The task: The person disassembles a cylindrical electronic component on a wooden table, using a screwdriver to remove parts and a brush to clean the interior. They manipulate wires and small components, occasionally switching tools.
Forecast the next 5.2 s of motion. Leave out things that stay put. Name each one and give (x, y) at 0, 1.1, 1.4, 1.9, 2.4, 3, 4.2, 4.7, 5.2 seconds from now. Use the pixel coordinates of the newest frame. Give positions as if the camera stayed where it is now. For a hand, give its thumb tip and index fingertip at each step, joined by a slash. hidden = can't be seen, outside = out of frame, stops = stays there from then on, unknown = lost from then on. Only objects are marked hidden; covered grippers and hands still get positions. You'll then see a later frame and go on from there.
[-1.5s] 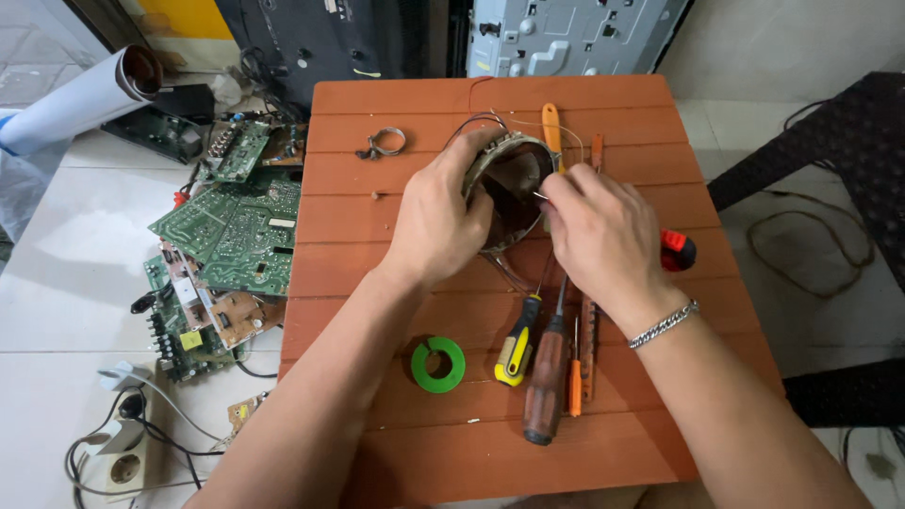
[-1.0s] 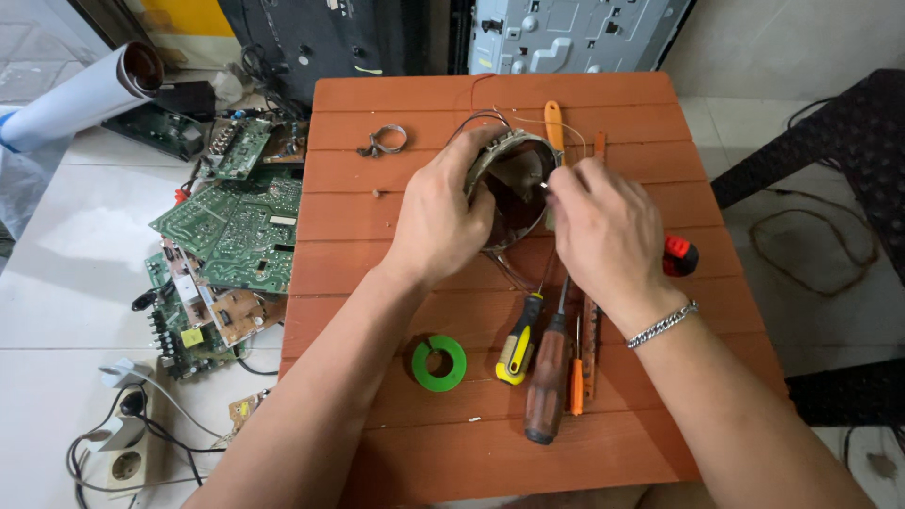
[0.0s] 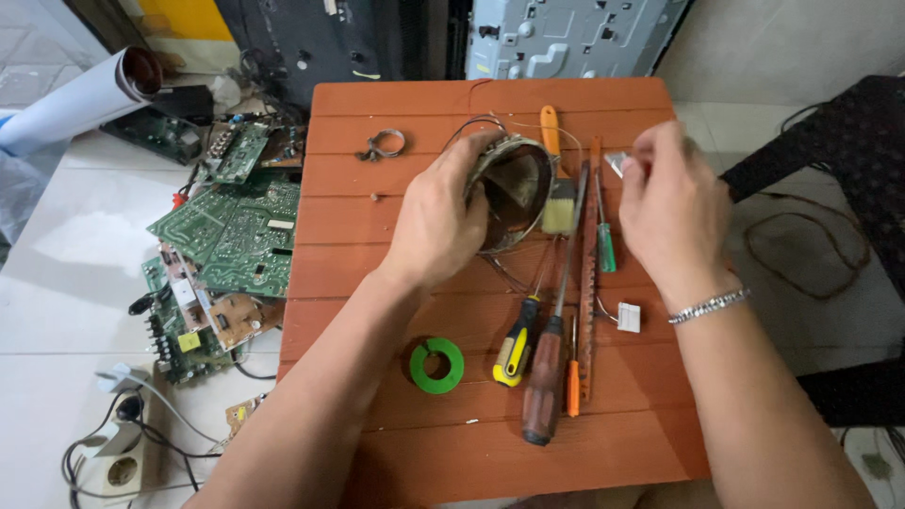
cone-shaped deflection yoke coil with wires: (509, 192) (496, 195) (495, 195) (497, 195) (523, 181) (539, 193) (527, 193) (539, 202) (537, 201)
red utility knife: (619, 165) hidden hidden hidden hidden hidden hidden (669, 305) (669, 305)
small green-handled screwdriver: (604, 230) (601, 192) (582, 193) (588, 189) (622, 152) (602, 170) (605, 179) (636, 162) (622, 220)
left hand: (473, 189)/(498, 133) (459, 189)/(475, 143) (463, 177)/(475, 146) (466, 165)/(477, 146) (505, 193)/(526, 176) (513, 210)/(540, 194) (487, 215)/(502, 196) (502, 223)/(521, 204) (520, 202)/(521, 194)
right hand: (628, 166)/(637, 156) (598, 178)/(585, 181) (569, 182)/(575, 193) (577, 177)/(584, 191) (611, 156)/(614, 157) (572, 176)/(583, 166) (581, 172)/(587, 166) (626, 165)/(630, 147) (637, 247)/(618, 226)

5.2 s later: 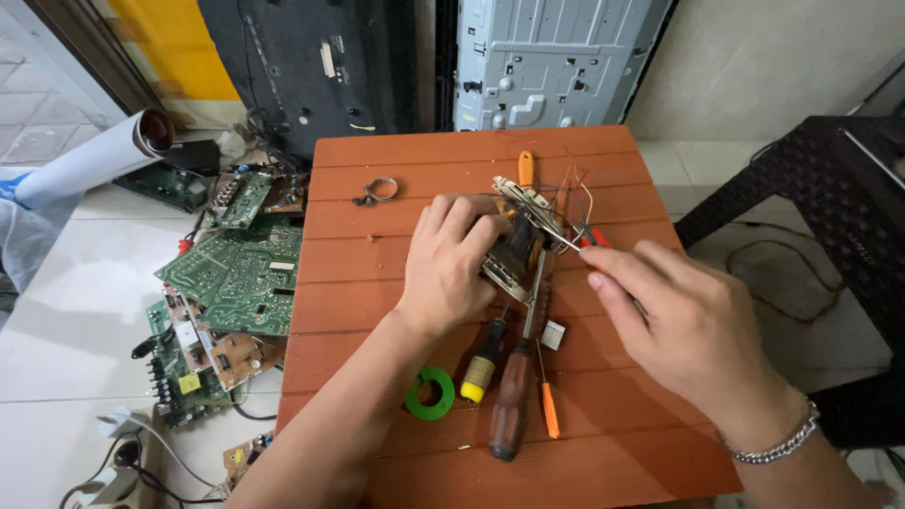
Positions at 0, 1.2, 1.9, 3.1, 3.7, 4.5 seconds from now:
cone-shaped deflection yoke coil with wires: (515, 239) (500, 242) (488, 227) (475, 228) (476, 235) (480, 237)
red utility knife: (600, 242) (600, 242) (600, 242) (588, 268) (538, 278) (534, 274)
small green-handled screwdriver: (587, 253) (591, 255) (644, 212) (559, 257) stops
left hand: (500, 240)/(500, 233) (480, 252)/(486, 251) (453, 249)/(472, 228) (478, 237)/(471, 184) (484, 219)/(468, 184) (487, 212)/(472, 187)
right hand: (601, 277)/(584, 258) (589, 261)/(571, 253) (631, 226)/(622, 205) (569, 266)/(578, 222) (523, 284)/(514, 238) (519, 279)/(508, 233)

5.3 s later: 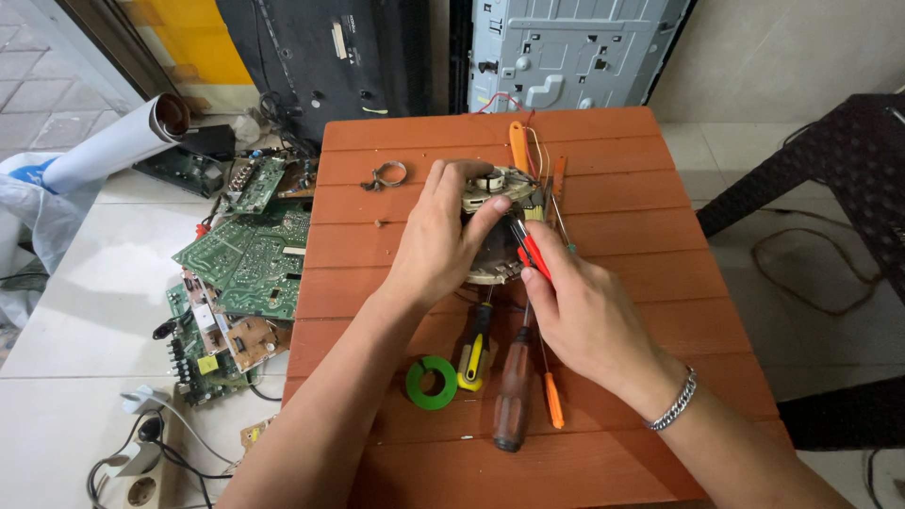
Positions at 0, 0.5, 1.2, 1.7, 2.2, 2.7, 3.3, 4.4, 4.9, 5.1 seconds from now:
red utility knife: (536, 260) (534, 260) (551, 284) (578, 302) (608, 248) (601, 263) stops
small green-handled screwdriver: (566, 238) (566, 238) (566, 238) (566, 238) (566, 238) (564, 251) (636, 237) (532, 263) (516, 272) (530, 274)
left hand: (506, 201)/(487, 173) (509, 203)/(489, 175) (514, 214)/(496, 180) (524, 222)/(503, 183) (515, 228)/(501, 184) (474, 206)/(486, 186) (469, 203)/(483, 187) (460, 189)/(481, 178) (477, 196)/(481, 180) (483, 194)/(488, 181)
right hand: (530, 274)/(519, 227) (533, 278)/(524, 230) (544, 297)/(528, 260) (562, 301)/(538, 267) (599, 253)/(602, 216) (560, 278)/(561, 270) (620, 233)/(621, 226) (576, 280)/(544, 270) (526, 301)/(529, 269) (534, 283)/(529, 261)

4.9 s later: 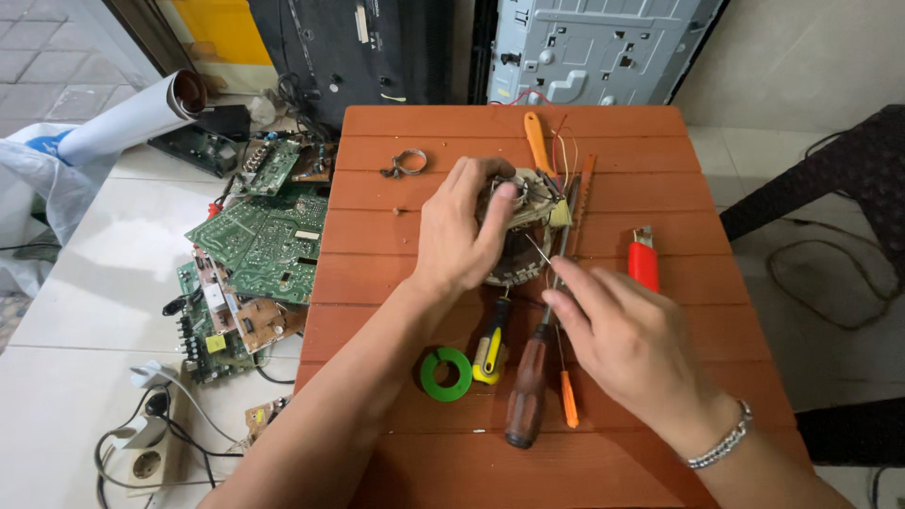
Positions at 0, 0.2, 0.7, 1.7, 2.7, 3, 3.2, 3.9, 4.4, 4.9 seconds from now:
cone-shaped deflection yoke coil with wires: (518, 225) (519, 226) (516, 227) (515, 224) (496, 209) (455, 168) (440, 170) (437, 169) (479, 190) (478, 193)
small green-handled screwdriver: (554, 267) (567, 271) (592, 208) (557, 251) (602, 245) (596, 238) stops
orange hacksaw blade: (574, 240) (574, 240) (574, 240) (574, 240) (574, 240) (574, 240) (572, 264) (599, 245) (598, 222) (552, 232)
left hand: (504, 188)/(507, 172) (510, 187)/(514, 174) (507, 186)/(514, 174) (499, 181)/(507, 170) (522, 205)/(486, 155) (432, 126)/(431, 131) (389, 120)/(412, 149) (390, 124)/(404, 150) (487, 162)/(424, 135) (488, 156)/(421, 163)
right hand: (549, 299)/(554, 266) (558, 280)/(553, 258) (565, 221)/(566, 235) (575, 272)/(577, 264) (601, 234)/(595, 215) (540, 282)/(545, 289) (566, 263)/(572, 259) (607, 233)/(598, 207) (587, 227)/(587, 199) (570, 257)/(549, 195)

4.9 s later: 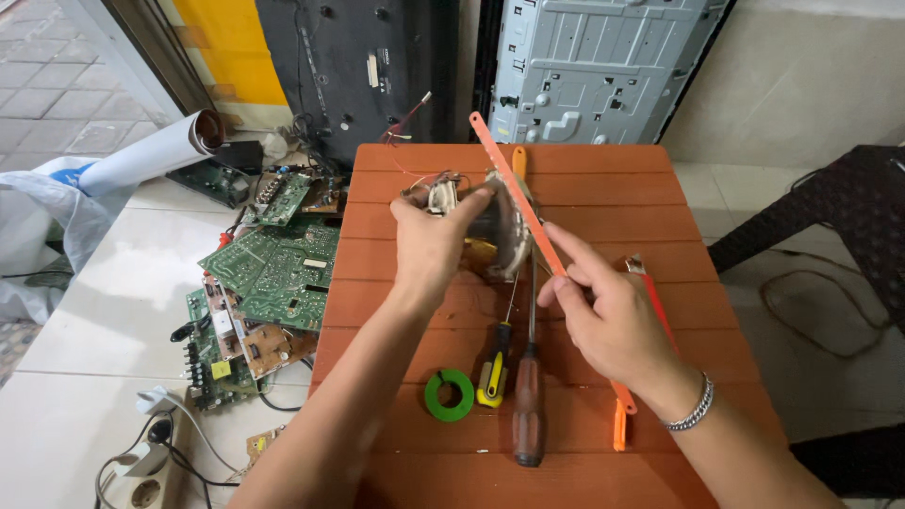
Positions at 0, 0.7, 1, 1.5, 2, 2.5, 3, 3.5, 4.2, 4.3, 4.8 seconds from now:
cone-shaped deflection yoke coil with wires: (481, 223) (491, 216) (499, 216) (507, 215) (500, 211) (504, 213) (498, 210) stops
orange hacksaw blade: (549, 254) (547, 241) (542, 229) (543, 218) (532, 187) (549, 240) (533, 236) (530, 187) (543, 235) (537, 219) (723, 285)
left hand: (491, 190)/(428, 196) (511, 203)/(455, 203) (510, 209)/(461, 208) (518, 206)/(461, 199) (517, 206)/(463, 202) (515, 204)/(463, 197) (503, 197)/(463, 186) (510, 203)/(469, 192) (502, 198)/(461, 194) (501, 197)/(457, 188) (499, 202)/(461, 185)
right hand: (567, 282)/(546, 225) (566, 294)/(535, 239) (560, 293)/(541, 232) (564, 301)/(540, 231) (550, 255)/(530, 195) (565, 319)/(545, 249) (547, 305)/(532, 238) (550, 255)/(532, 187) (553, 298)/(540, 238) (551, 285)/(536, 223) (703, 289)/(693, 237)

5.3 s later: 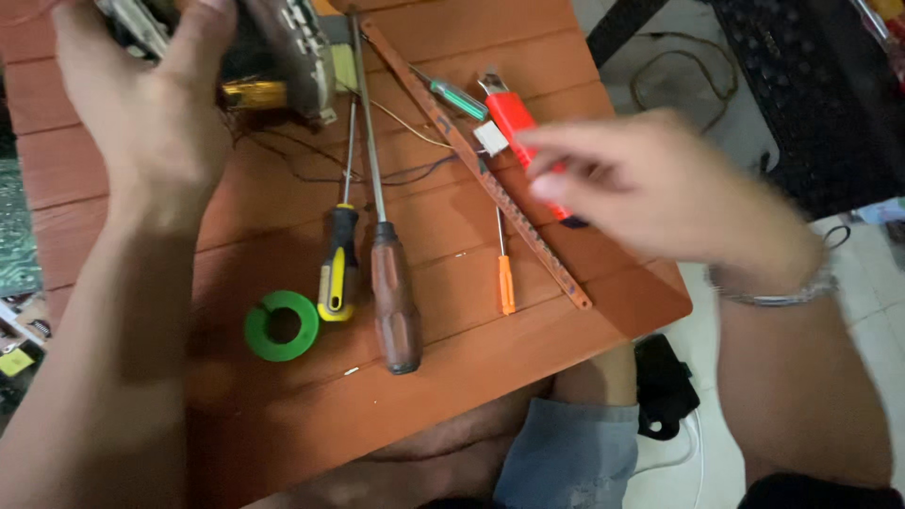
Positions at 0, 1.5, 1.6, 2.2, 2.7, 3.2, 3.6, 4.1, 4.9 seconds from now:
cone-shaped deflection yoke coil with wires: (247, 49) (228, 5) (231, 7) (228, 9) outside (221, 6) outside (223, 5) (224, 4)
orange hacksaw blade: (477, 167) (487, 161) (506, 130) outside (309, 17) outside (331, 64) outside outside
left hand: (215, 4)/outside outside outside outside outside outside outside outside outside
right hand: (549, 184)/(522, 134) (499, 167)/(514, 171) (521, 140)/(523, 134) (371, 76)/outside (386, 98)/(313, 8) outside (393, 144)/(333, 52) outside (326, 23)/outside

